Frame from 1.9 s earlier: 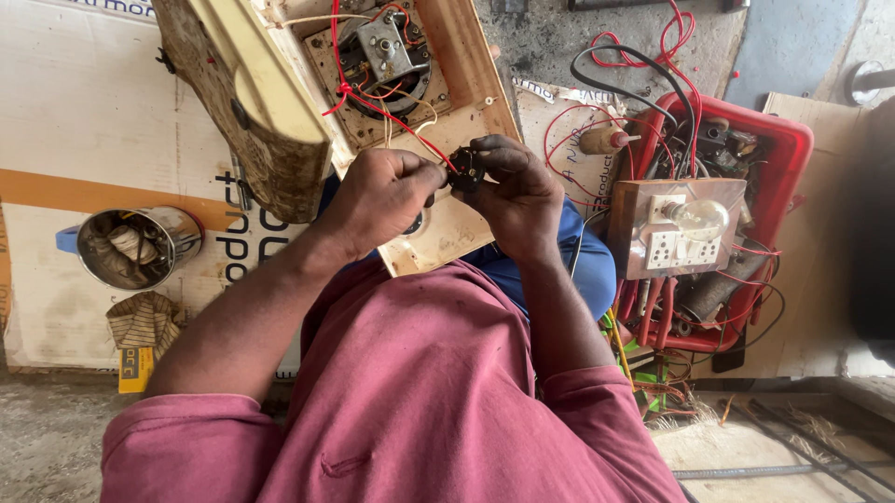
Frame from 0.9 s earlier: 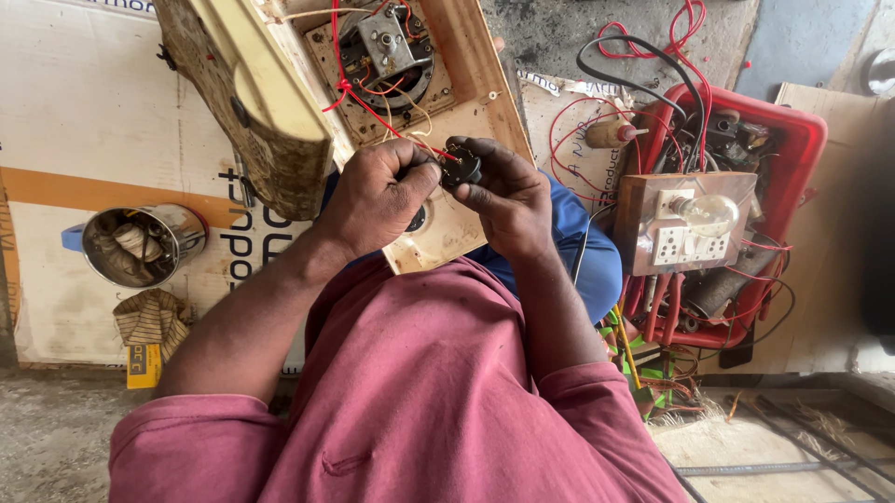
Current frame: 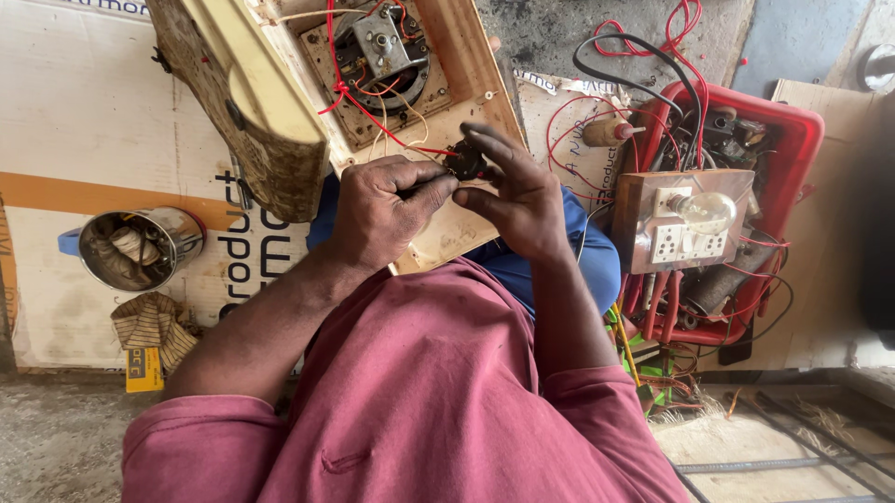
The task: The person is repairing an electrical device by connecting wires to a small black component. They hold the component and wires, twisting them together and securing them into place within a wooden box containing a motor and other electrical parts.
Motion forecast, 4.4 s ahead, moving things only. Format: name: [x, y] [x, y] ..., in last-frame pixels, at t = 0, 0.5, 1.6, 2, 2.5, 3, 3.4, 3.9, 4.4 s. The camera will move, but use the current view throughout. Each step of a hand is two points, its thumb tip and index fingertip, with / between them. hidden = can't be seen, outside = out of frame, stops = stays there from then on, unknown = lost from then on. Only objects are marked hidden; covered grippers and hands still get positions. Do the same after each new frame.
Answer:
small black rotary switch with wire leads: [466, 159] [458, 167] [466, 160] [459, 168] [453, 170] [454, 167] [458, 167] [455, 181] [422, 202]
left hand: [450, 183]/[450, 173] [450, 184]/[442, 180] [442, 185]/[442, 185] [439, 193]/[428, 191] [427, 183]/[416, 178] [433, 184]/[425, 175] [426, 164]/[434, 165] [432, 184]/[437, 174] [441, 209]/[416, 158]
right hand: [461, 196]/[471, 141] [475, 179]/[473, 163] [447, 211]/[448, 185] [455, 213]/[459, 196] [458, 201]/[470, 172] [458, 201]/[474, 175] [459, 202]/[478, 180] [453, 208]/[473, 167] [437, 222]/[447, 188]

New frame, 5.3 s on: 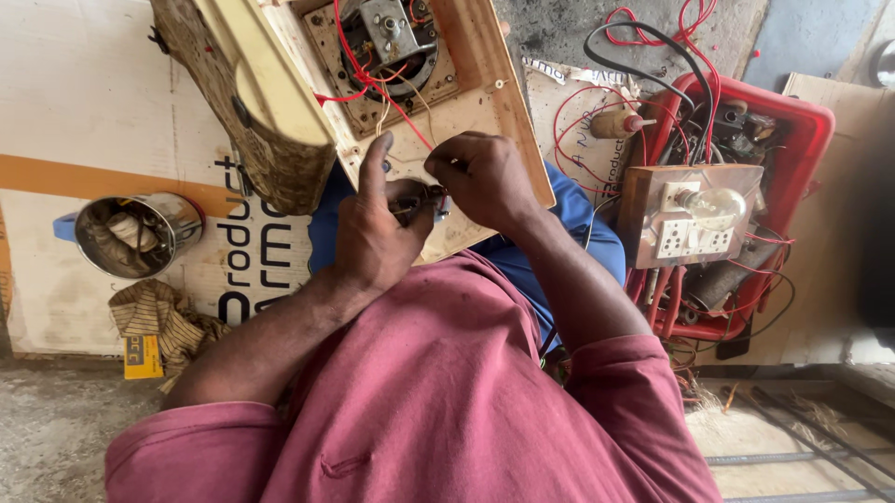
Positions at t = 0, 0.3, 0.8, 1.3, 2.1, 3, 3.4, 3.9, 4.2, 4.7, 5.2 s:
small black rotary switch with wire leads: [428, 203] [431, 202] [431, 207] [431, 203] [420, 205] [464, 180] [457, 190] [458, 187] [455, 196] [466, 202] [459, 178]
left hand: [435, 203]/[382, 132] [434, 204]/[381, 136] [428, 208]/[384, 134] [442, 219]/[404, 145] [437, 212]/[405, 149] [444, 199]/[430, 160] [435, 189]/[425, 161] [430, 190]/[420, 165] [430, 192]/[424, 171] [436, 201]/[451, 199] [447, 203]/[437, 185]
right hand: [431, 171]/[431, 162] [443, 167]/[427, 163] [433, 191]/[427, 176] [436, 181]/[435, 173] [424, 210]/[413, 188] [477, 190]/[472, 154] [476, 192]/[464, 164] [469, 201]/[468, 165] [471, 202]/[463, 171] [488, 182]/[466, 172] [471, 203]/[466, 160]

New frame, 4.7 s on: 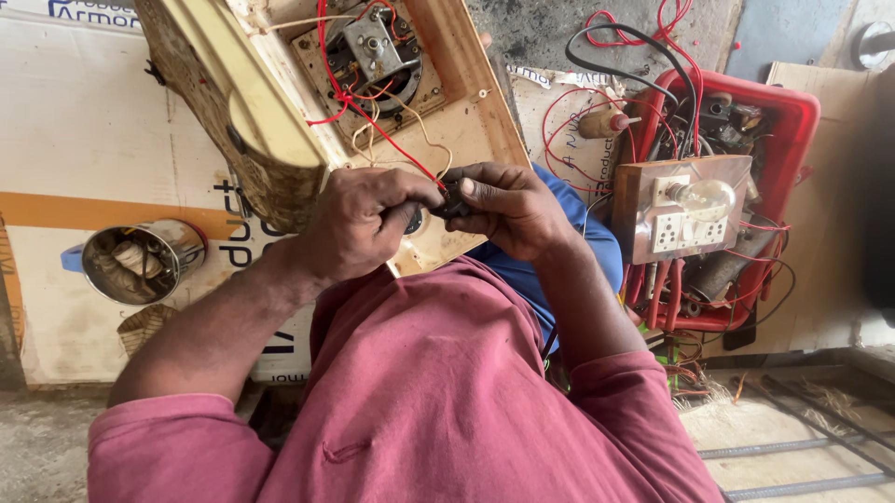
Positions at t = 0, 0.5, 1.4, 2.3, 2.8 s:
small black rotary switch with wire leads: [449, 200] [441, 178] [458, 182] [441, 177] [444, 179]
left hand: [418, 199]/[431, 195] [430, 201]/[420, 185] [424, 199]/[421, 182] [418, 169]/[421, 170] [417, 174]/[424, 168]
right hand: [471, 181]/[450, 173] [454, 201]/[448, 161] [479, 176]/[463, 154] [451, 195]/[447, 159] [467, 183]/[456, 155]

